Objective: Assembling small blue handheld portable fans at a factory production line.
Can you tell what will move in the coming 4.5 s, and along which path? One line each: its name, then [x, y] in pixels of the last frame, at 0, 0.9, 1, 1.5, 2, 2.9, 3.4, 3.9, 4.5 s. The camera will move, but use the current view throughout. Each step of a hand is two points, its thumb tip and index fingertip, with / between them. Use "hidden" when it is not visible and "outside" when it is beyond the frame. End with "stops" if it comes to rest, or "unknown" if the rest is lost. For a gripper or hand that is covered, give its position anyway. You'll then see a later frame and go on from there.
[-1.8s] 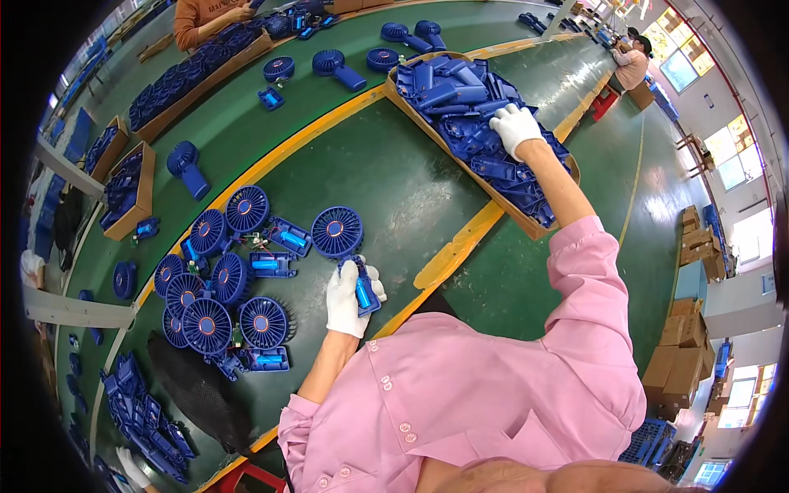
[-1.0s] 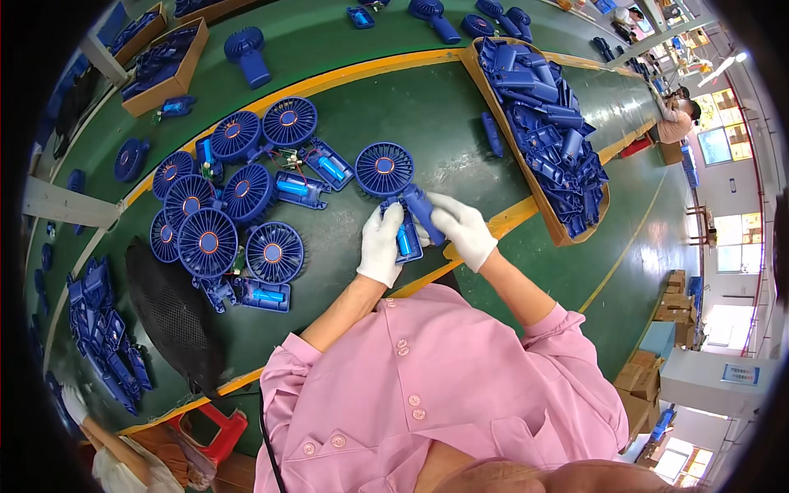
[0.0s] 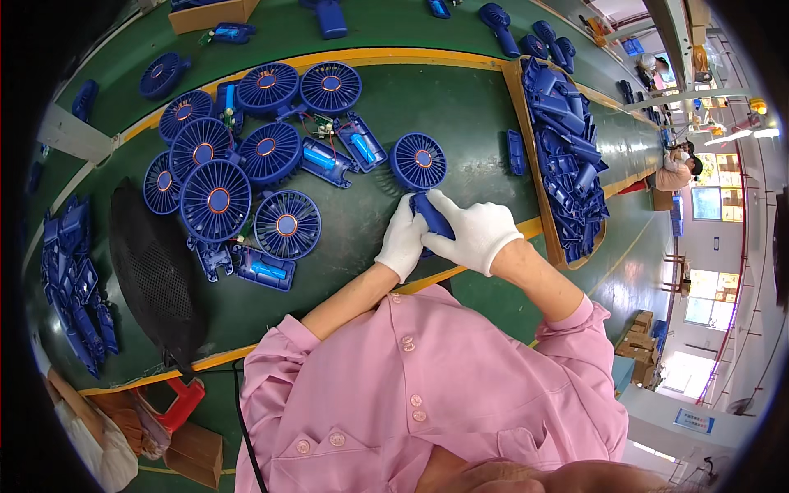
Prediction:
blue handheld fan: [422, 182] [428, 188] [427, 189] [400, 196] [415, 182] [467, 40] [490, 21] stops
blue plastic handle cover: [433, 218] [431, 229] [431, 230] [436, 228] [436, 216] [480, 66] [496, 37] stops
blue handheld fan: [173, 68] [173, 68] [173, 68] [173, 68] [173, 68] [173, 68] [173, 68] [368, 13] [428, 184]
blue handheld fan: [534, 47] [534, 47] [534, 47] [534, 47] [534, 47] [534, 47] [534, 47] [534, 47] [592, 62]
left hand: [427, 212]/[428, 196] [444, 218]/[441, 204] [442, 215]/[439, 204] [418, 218]/[422, 196] [430, 212]/[424, 188] [432, 201]/[428, 172] [439, 206]/[438, 185] [427, 203]/[427, 177] [414, 199]/[425, 180]
right hand: [431, 241]/[438, 192] [424, 269]/[445, 204] [423, 270]/[442, 208] [420, 250]/[431, 211] [414, 234]/[417, 233] [471, 80]/[483, 63] [365, 23]/[370, 9] [388, 27]/[379, 27] [568, 67]/[565, 62]

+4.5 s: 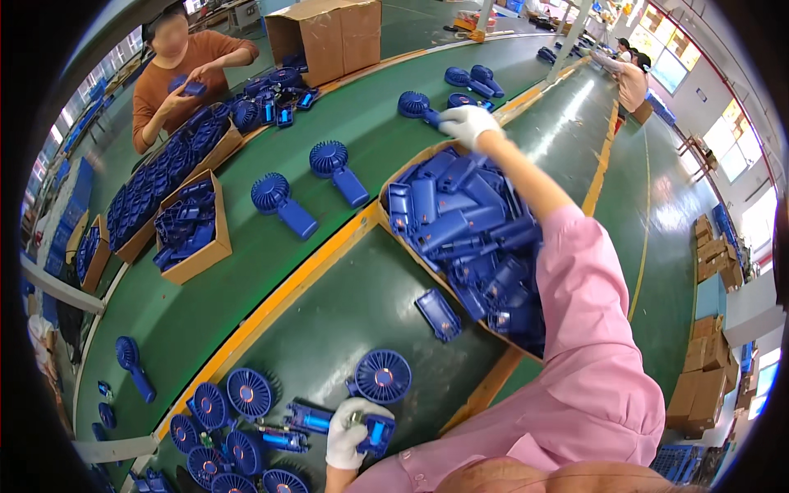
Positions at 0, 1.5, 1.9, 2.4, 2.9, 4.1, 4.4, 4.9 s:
blue handheld fan: [378, 393] [381, 391] [376, 375] [376, 395] [380, 401] [378, 380] [369, 402] [361, 455]
blue handheld fan: [464, 105] [219, 397] outside [239, 488] stops
small open cardboard box: [192, 228] [192, 228] [192, 228] [250, 178] [259, 182] [469, 217] [500, 189] [295, 303]
left hand: [362, 432]/[366, 405] [377, 398]/[376, 373] [394, 393]/[393, 371] [393, 401]/[391, 378] [384, 406]/[385, 385] [357, 404]/[355, 382] [350, 425]/[346, 403] [374, 427]/[371, 402]
right hand: [446, 134]/[442, 127] [242, 394]/[227, 395] outside [278, 204]/[274, 196] [276, 215]/[276, 210] [512, 278]/[487, 272] [534, 258]/[512, 270] [385, 376]/[361, 359]

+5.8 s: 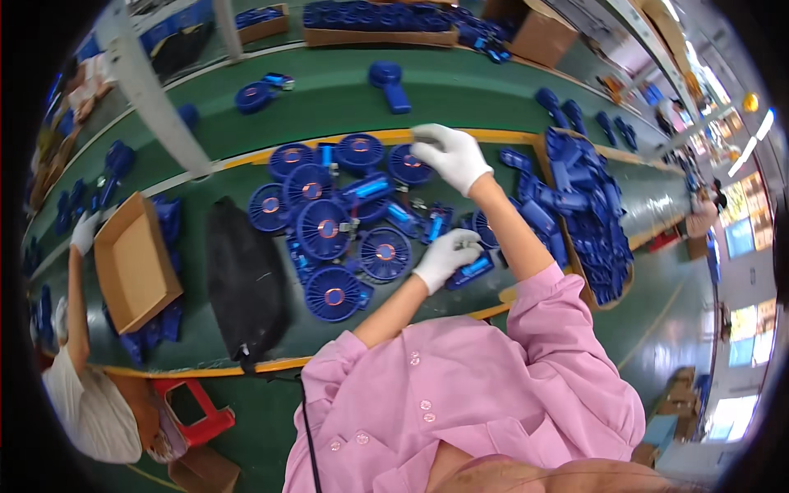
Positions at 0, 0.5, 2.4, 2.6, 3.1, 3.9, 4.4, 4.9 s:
left hand: [476, 254]/[479, 239] [466, 261]/[465, 238] [473, 246]/[474, 238] [490, 264]/[491, 257] [485, 251]/[489, 264] [478, 245]/[488, 257] [479, 249]/[486, 262] [481, 246]/[493, 267]
right hand: [416, 150]/[416, 133] [476, 250]/[495, 202] [503, 211]/[498, 198] [500, 212]/[497, 200] [497, 224]/[499, 209] [495, 276]/[492, 261] [495, 266]/[490, 255] [500, 268]/[498, 253]

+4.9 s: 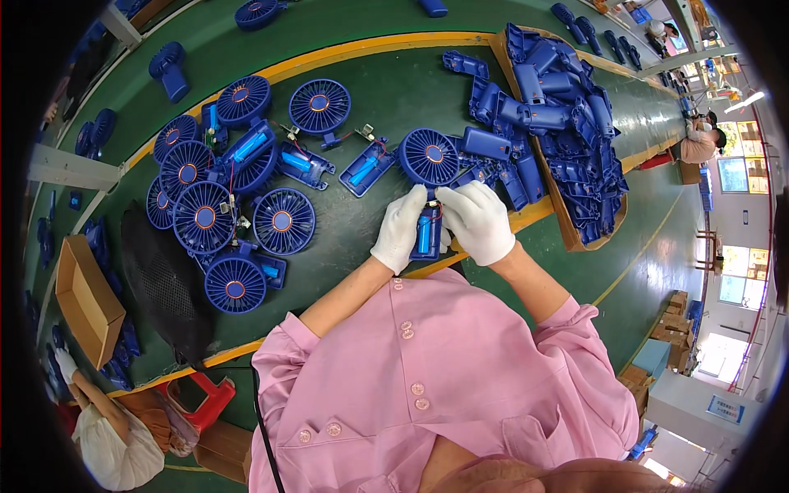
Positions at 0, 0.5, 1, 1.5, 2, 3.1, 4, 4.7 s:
blue handheld fan: [429, 180] [434, 183] [439, 183] [433, 174] [431, 174] [421, 166] [411, 164] [414, 161]
blue plastic handle cover: hidden hidden hidden hidden hidden [478, 132] [444, 197] [430, 199]
left hand: [418, 184]/[441, 208] [433, 204]/[439, 208] [445, 230]/[442, 211] [450, 225]/[445, 198] [436, 191]/[442, 187] [416, 176]/[422, 180] [421, 180]/[427, 175] [435, 190]/[434, 173]
right hand: [447, 210]/[442, 193] [442, 225]/[433, 205] [446, 228]/[438, 206] [446, 220]/[431, 191] [443, 203]/[430, 166] [480, 145]/[468, 117] [450, 222]/[447, 176] [434, 226]/[434, 169]

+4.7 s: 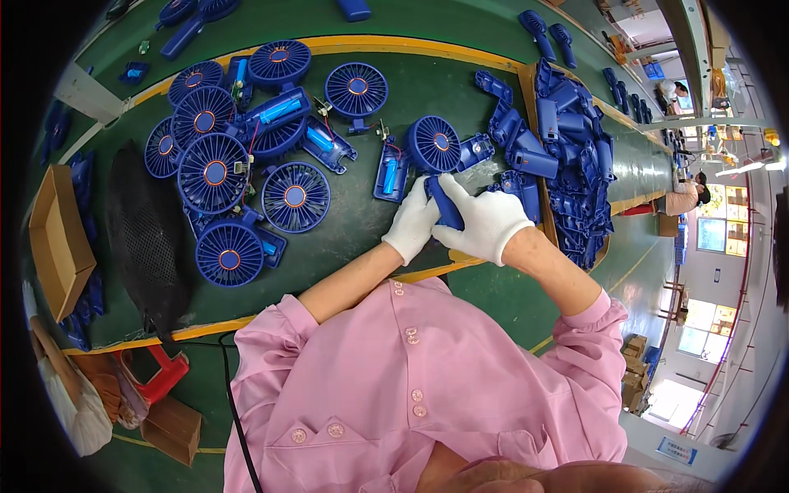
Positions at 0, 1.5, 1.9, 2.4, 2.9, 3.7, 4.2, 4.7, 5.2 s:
blue handheld fan: [436, 165] [436, 179] [445, 170] [449, 150] [509, 16] [525, 28] stops
blue plastic handle cover: [445, 205] [455, 216] [455, 208] [459, 191] [515, 30] [526, 44] stops
blue handheld fan: [365, 110] [365, 110] [365, 110] [365, 110] [363, 109] [392, 137] [485, 133] [458, 168] [454, 172]
left hand: [444, 198]/[444, 182] [436, 208]/[436, 184] [444, 205]/[438, 181] [437, 198]/[440, 180] [407, 181]/[396, 146] [423, 195]/[413, 171] [447, 211]/[452, 192] [433, 187]/[441, 181] [448, 192]/[452, 201]
right hand: [442, 232]/[450, 178] [417, 228]/[429, 184] [420, 218]/[420, 228] [441, 208]/[435, 199] [502, 44]/[522, 29] [380, 148]/[376, 80] [530, 113]/[503, 93] [468, 158]/[477, 119] [463, 149]/[468, 123]

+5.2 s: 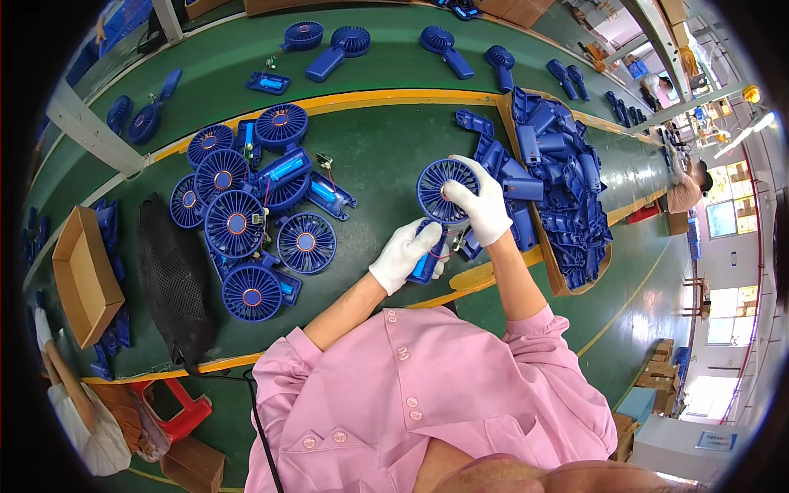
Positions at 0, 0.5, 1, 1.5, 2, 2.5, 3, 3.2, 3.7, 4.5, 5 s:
blue handheld fan: [441, 208] [411, 199] [412, 202] [416, 203] [418, 207] [424, 210] [424, 208] [425, 207] [424, 207] [423, 203] [412, 203]
left hand: [438, 227]/[446, 235] [407, 202]/[424, 221] [411, 207]/[424, 216] [410, 207]/[429, 225] [409, 209]/[425, 229] [439, 252]/[435, 232] [439, 253]/[434, 233] [439, 255]/[433, 232] [439, 256]/[436, 230] [430, 242]/[435, 227] [415, 216]/[421, 219]
right hand: [447, 186]/[451, 161] [446, 225]/[447, 207] [431, 250]/[417, 232] [433, 227]/[425, 214] [434, 236]/[426, 218] [438, 251]/[425, 228] [441, 248]/[418, 238] [444, 247]/[419, 241] [444, 246]/[418, 243] [435, 246]/[423, 236] [466, 204]/[446, 188]

